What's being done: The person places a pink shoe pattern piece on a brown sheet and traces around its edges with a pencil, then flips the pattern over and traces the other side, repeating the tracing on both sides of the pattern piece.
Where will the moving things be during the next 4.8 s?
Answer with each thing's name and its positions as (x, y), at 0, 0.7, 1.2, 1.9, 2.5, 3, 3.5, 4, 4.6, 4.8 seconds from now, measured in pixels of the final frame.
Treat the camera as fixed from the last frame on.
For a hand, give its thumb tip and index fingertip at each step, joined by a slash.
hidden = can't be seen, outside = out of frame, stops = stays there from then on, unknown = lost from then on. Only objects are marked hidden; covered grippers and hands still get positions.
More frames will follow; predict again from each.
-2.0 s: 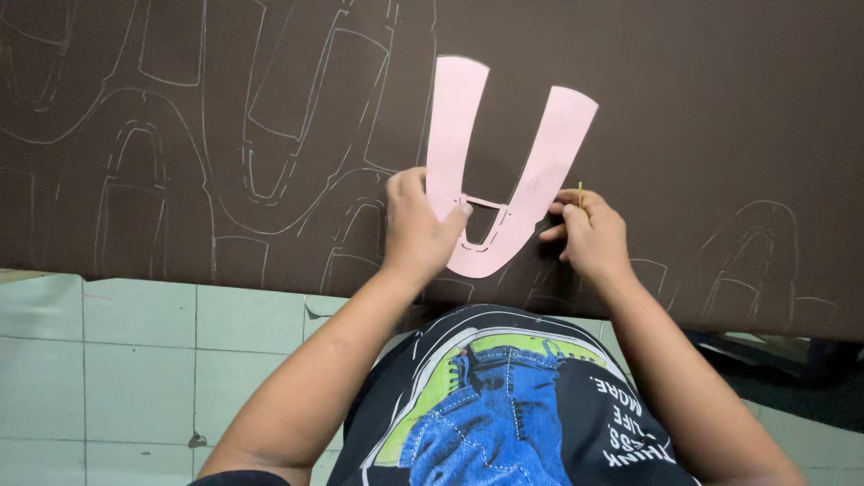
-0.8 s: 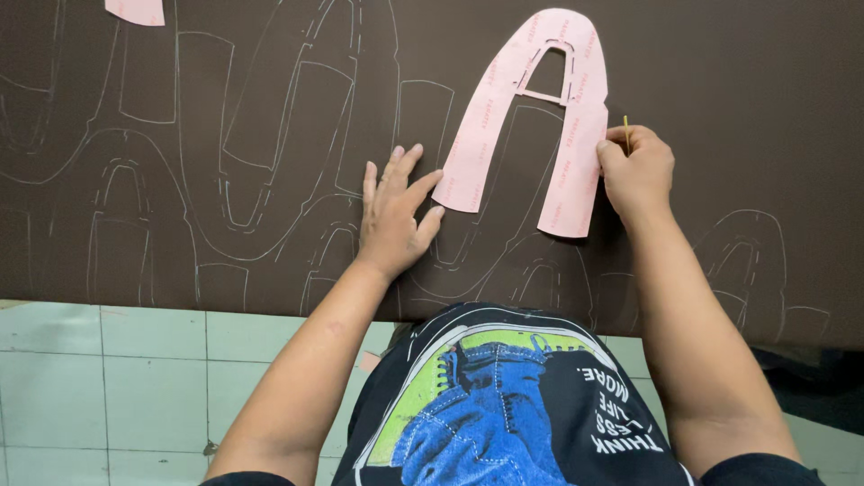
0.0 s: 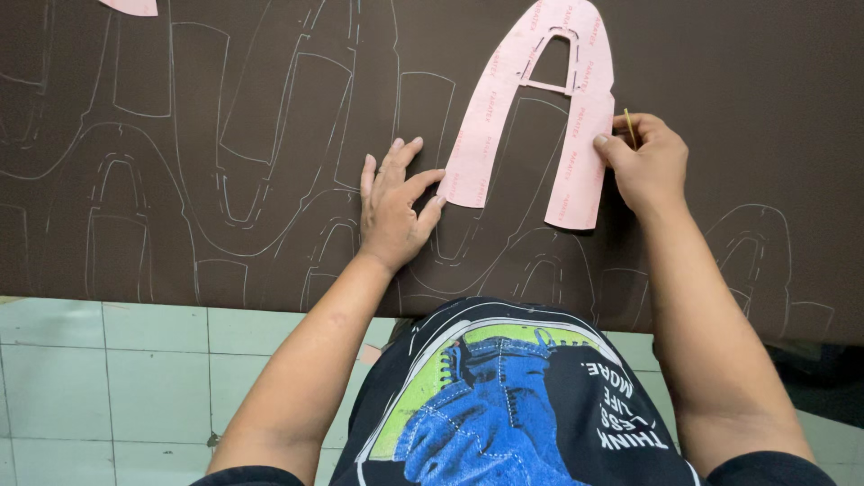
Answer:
thin gold marking pencil: (629, 127) (635, 126) (640, 128) (640, 127) (631, 126) (631, 142) (606, 191) (601, 191) (595, 196) (594, 195)
left hand: (441, 201)/(440, 178) (442, 199)/(437, 175) (442, 197)/(437, 176) (423, 194)/(436, 180) (437, 197)/(435, 182) (435, 197)/(435, 182) (435, 198)/(439, 174) (464, 170)/(462, 116) stops
right hand: (603, 139)/(611, 128) (604, 137)/(611, 132) (606, 137)/(613, 132) (605, 138)/(612, 131) (602, 141)/(613, 137) (597, 158)/(617, 142) (574, 230)/(605, 175) (573, 232)/(600, 175) stops

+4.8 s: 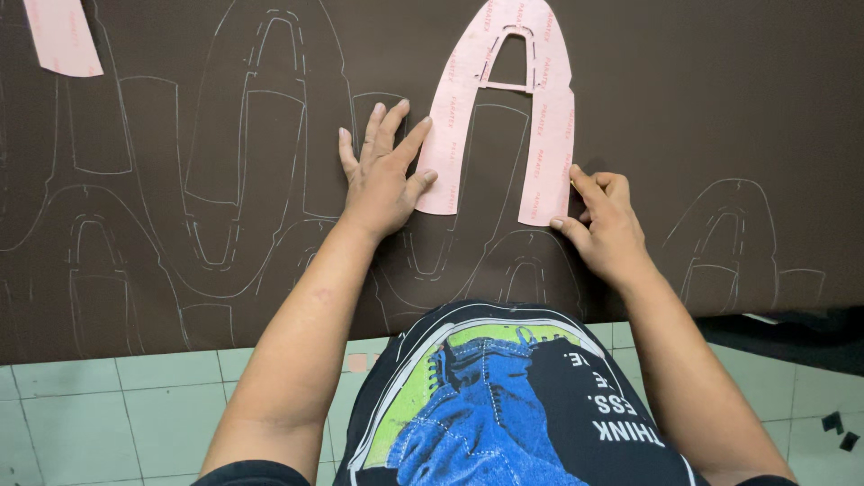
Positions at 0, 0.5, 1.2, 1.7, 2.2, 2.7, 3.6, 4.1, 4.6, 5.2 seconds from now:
pink U-shaped shoe pattern: (504, 88) (504, 86) (510, 85) (506, 85) (506, 84) (505, 85) (504, 82) (501, 80) (526, 77) (521, 86)
thin gold marking pencil: (574, 184) (575, 188) (579, 185) (577, 186) (577, 185) (582, 186) (576, 178) (493, 130) hidden hidden
left hand: (434, 179)/(428, 125) (415, 168)/(426, 126) (413, 163)/(428, 124) (412, 163)/(426, 124) (413, 165)/(426, 125) (428, 183)/(427, 126) (526, 205)/(467, 138) (532, 205)/(482, 136) (540, 196)/(516, 138) (553, 205)/(554, 132)
right hand: (556, 225)/(573, 168) (569, 222)/(572, 171) (571, 221)/(574, 168) (568, 222)/(571, 168) (569, 223)/(572, 168) (562, 231)/(574, 170) (557, 222)/(575, 162) (510, 119)/(506, 113) (418, 174)/(419, 170) (442, 63)/(448, 60)

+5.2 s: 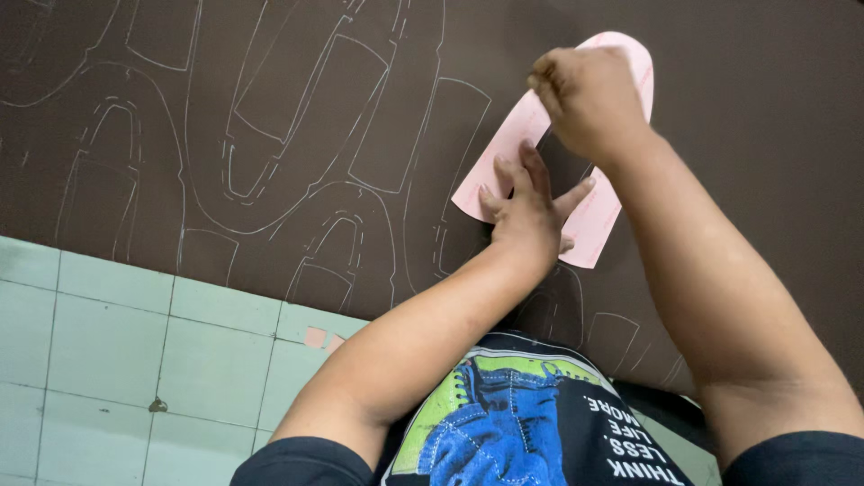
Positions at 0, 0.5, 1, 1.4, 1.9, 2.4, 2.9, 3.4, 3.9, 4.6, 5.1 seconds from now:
thin gold marking pencil: hidden (596, 38) (655, 94) (627, 185) (597, 274) (565, 264) (558, 249) (565, 229) (605, 128) (604, 129) (614, 104)
left hand: (568, 245)/(593, 178) (560, 246)/(585, 185) (556, 245)/(581, 182) (552, 245)/(578, 182) (548, 239)/(570, 182) (544, 227)/(571, 180) (544, 224)/(569, 180) (549, 246)/(567, 164) (549, 251)/(579, 186) stops
right hand: (522, 76)/(528, 75) (594, 1)/(594, 4) (667, 72)/(664, 78) (635, 188)/(637, 183) (596, 278)/(598, 272) (564, 268)/(568, 263) (555, 251)/(559, 247) (567, 229)/(570, 228) (610, 122)/(615, 122) (610, 125)/(615, 123) (620, 88)/(627, 88)

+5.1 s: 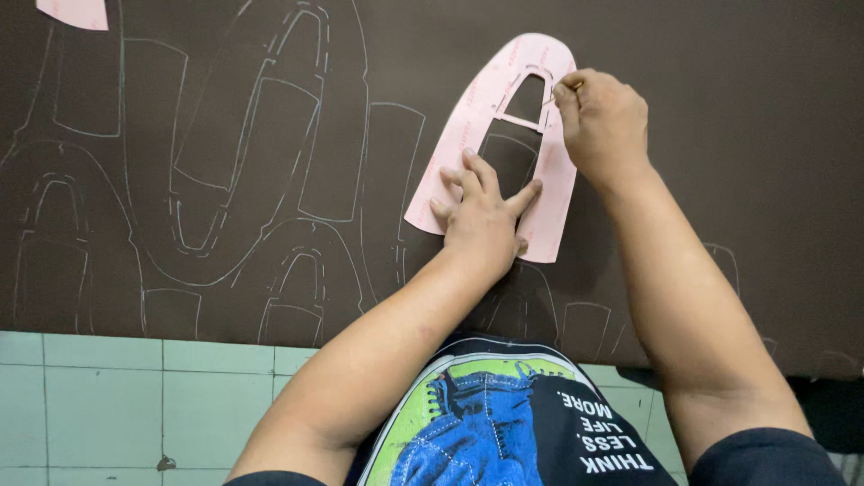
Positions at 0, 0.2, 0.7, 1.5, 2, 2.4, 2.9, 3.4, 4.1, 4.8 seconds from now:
thin gold marking pencil: (553, 99) (552, 72) (512, 113) (510, 118) (497, 123) (463, 229) (463, 235) (481, 184) (508, 111) (549, 62)
left hand: (522, 248)/(539, 182) (522, 248)/(539, 182) (521, 247)/(539, 186) (437, 184)/(461, 154) (445, 187)/(463, 159) (447, 182)/(471, 149) (446, 200)/(469, 152) (449, 198)/(467, 158) (472, 156)/(484, 117) (477, 154)/(502, 109)
right hand: (556, 82)/(563, 81) (550, 45)/(557, 44) (518, 107)/(520, 105) (519, 116)/(514, 114) (508, 131)/(502, 122) (479, 237)/(466, 226) (478, 246)/(466, 235) (437, 234)/(424, 225) (518, 102)/(518, 99) (535, 65)/(535, 65)

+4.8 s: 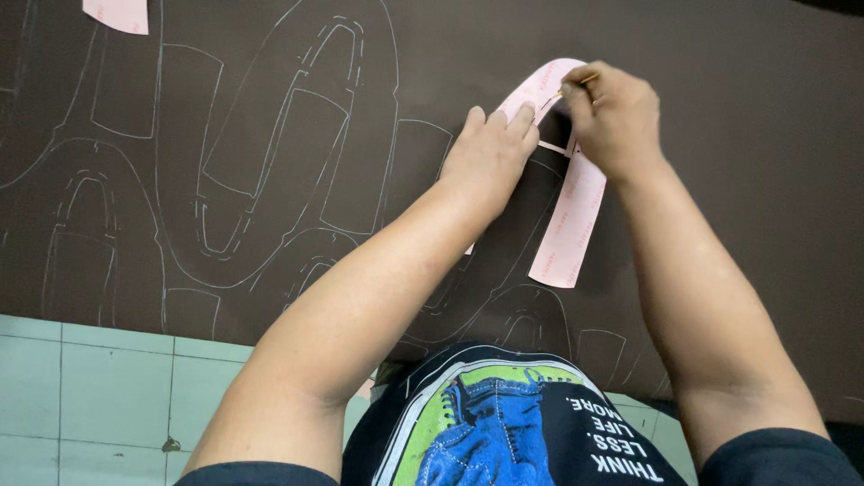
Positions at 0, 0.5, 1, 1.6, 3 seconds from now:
thin gold marking pencil: (581, 82) (583, 83) (612, 90) (613, 108) (604, 156)
left hand: (500, 169)/(529, 125) (506, 170)/(559, 144) (512, 176)/(566, 153) (507, 182)/(566, 157) (501, 179)/(560, 163)
right hand: (566, 85)/(565, 84) (579, 75)/(577, 73) (605, 83)/(601, 79) (602, 108)/(599, 106) (595, 156)/(595, 150)

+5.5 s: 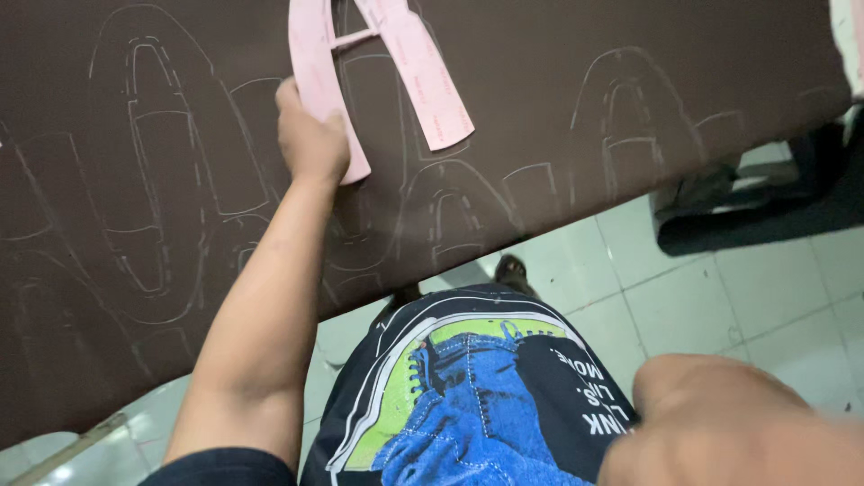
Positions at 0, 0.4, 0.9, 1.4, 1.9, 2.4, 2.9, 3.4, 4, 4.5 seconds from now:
pink U-shaped shoe pattern: (359, 40) (569, 143) (515, 83) (507, 103) stops
thin gold marking pencil: hidden hidden (607, 22) (582, 52) (580, 40) stops
left hand: (336, 110)/(299, 76) (437, 184)/(435, 179) (445, 123)/(429, 78) (476, 163)/(446, 114) (454, 156)/(441, 109) (463, 156)/(444, 111) (472, 160)/(445, 116) stops
right hand: outside (686, 114)/(638, 150) (565, 54)/(567, 50) (555, 80)/(559, 77) (550, 65)/(561, 61) (552, 66)/(563, 61) (555, 68)/(564, 64) (555, 68)/(566, 63) stops

